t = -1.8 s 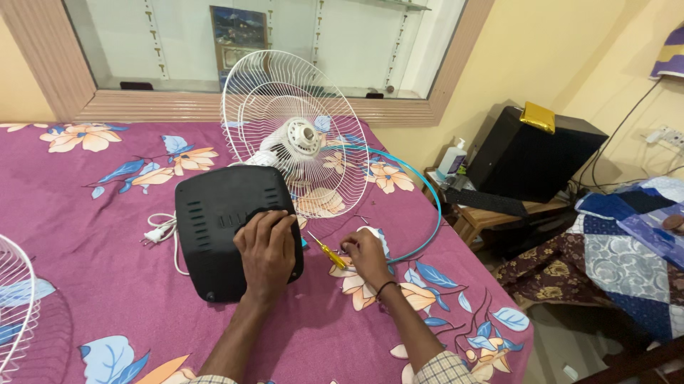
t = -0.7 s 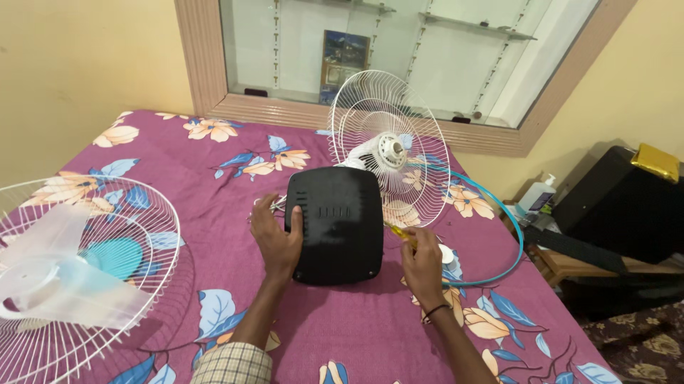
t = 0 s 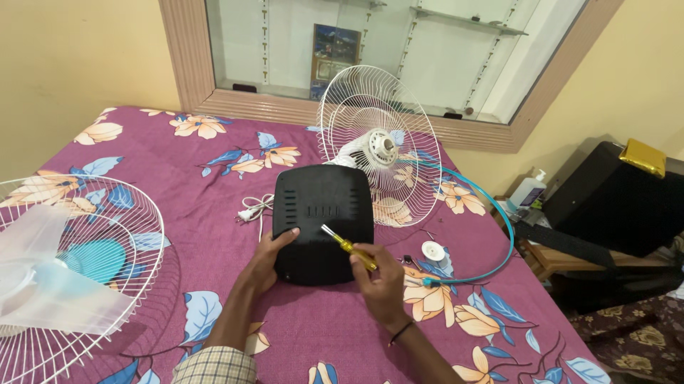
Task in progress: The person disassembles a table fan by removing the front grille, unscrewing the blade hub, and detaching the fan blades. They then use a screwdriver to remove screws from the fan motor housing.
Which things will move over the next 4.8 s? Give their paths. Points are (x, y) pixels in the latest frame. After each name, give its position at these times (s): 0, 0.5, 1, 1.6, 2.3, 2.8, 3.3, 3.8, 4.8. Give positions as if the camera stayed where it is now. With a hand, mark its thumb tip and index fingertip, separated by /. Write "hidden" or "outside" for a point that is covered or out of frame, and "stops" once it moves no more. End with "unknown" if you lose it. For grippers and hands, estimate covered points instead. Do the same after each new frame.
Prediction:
table fan with black base and white rear grille: (336, 194) (333, 181) (340, 182) (338, 174) (329, 159) (334, 161) (342, 166) (342, 166) (351, 166)
yellow-handled screwdriver: (351, 249) (334, 260) (337, 247) (344, 243) (336, 249) (331, 252) (331, 256) (333, 257) (332, 248)
left hand: (296, 230)/(304, 227) (294, 212)/(295, 202) (285, 219)/(305, 217) (283, 209)/(314, 210) (285, 198)/(303, 196) (292, 201)/(307, 200) (301, 206)/(311, 204) (301, 206)/(313, 205) (311, 205)/(322, 203)
right hand: (353, 257)/(356, 247) (335, 266)/(336, 253) (342, 254)/(343, 241) (346, 251)/(348, 239) (338, 255)/(341, 245) (333, 259)/(337, 249) (332, 260)/(334, 254) (334, 261)/(336, 255) (325, 254)/(334, 251)

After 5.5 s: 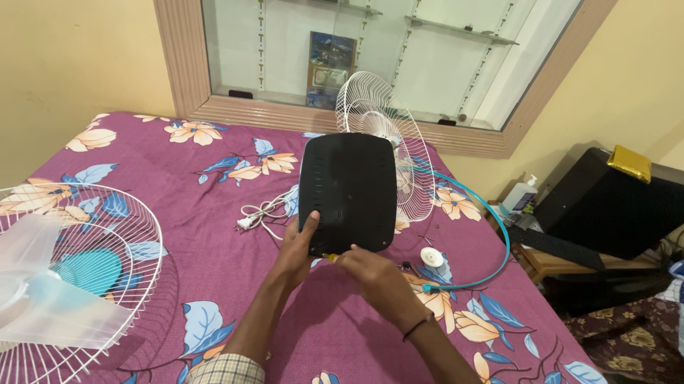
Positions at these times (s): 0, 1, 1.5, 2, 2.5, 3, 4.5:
left hand: (313, 214)/(324, 213) (298, 209)/(316, 210) stops
right hand: (351, 271)/(340, 261) (344, 257)/(343, 253) (331, 262)/(336, 257) (343, 272)/(330, 261) (350, 258)/(350, 250) (341, 260)/(341, 256) (334, 265)/(337, 256)

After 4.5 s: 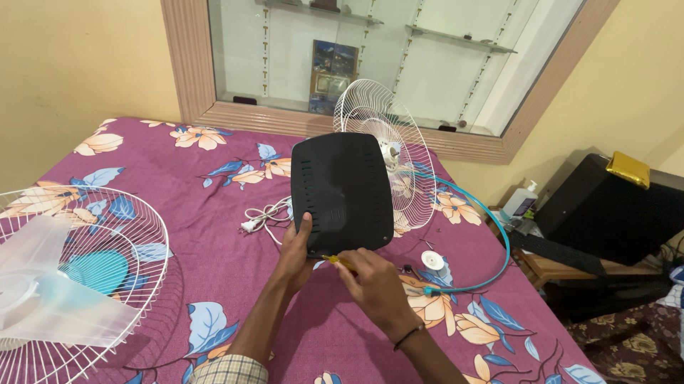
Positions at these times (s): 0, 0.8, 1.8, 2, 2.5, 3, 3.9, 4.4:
table fan with black base and white rear grille: (349, 177) (357, 182) (333, 166) (338, 166) (341, 168) (342, 169) (349, 173) (350, 171)
yellow-handled screwdriver: (338, 261) (339, 259) (353, 250) (350, 246) (347, 252) (342, 257) (350, 256) (347, 260)
left hand: (305, 214)/(319, 211) (313, 217)/(325, 215) (292, 208)/(309, 201) (297, 211)/(310, 203) (304, 213)/(312, 204) (305, 214)/(312, 205) (314, 219)/(316, 207) (314, 217)/(316, 208)
right hand: (337, 266)/(340, 258) (346, 272)/(336, 261) (361, 247)/(359, 235) (352, 252)/(351, 242) (350, 255)/(348, 247) (340, 263)/(345, 250) (349, 259)/(353, 254) (348, 263)/(351, 256)

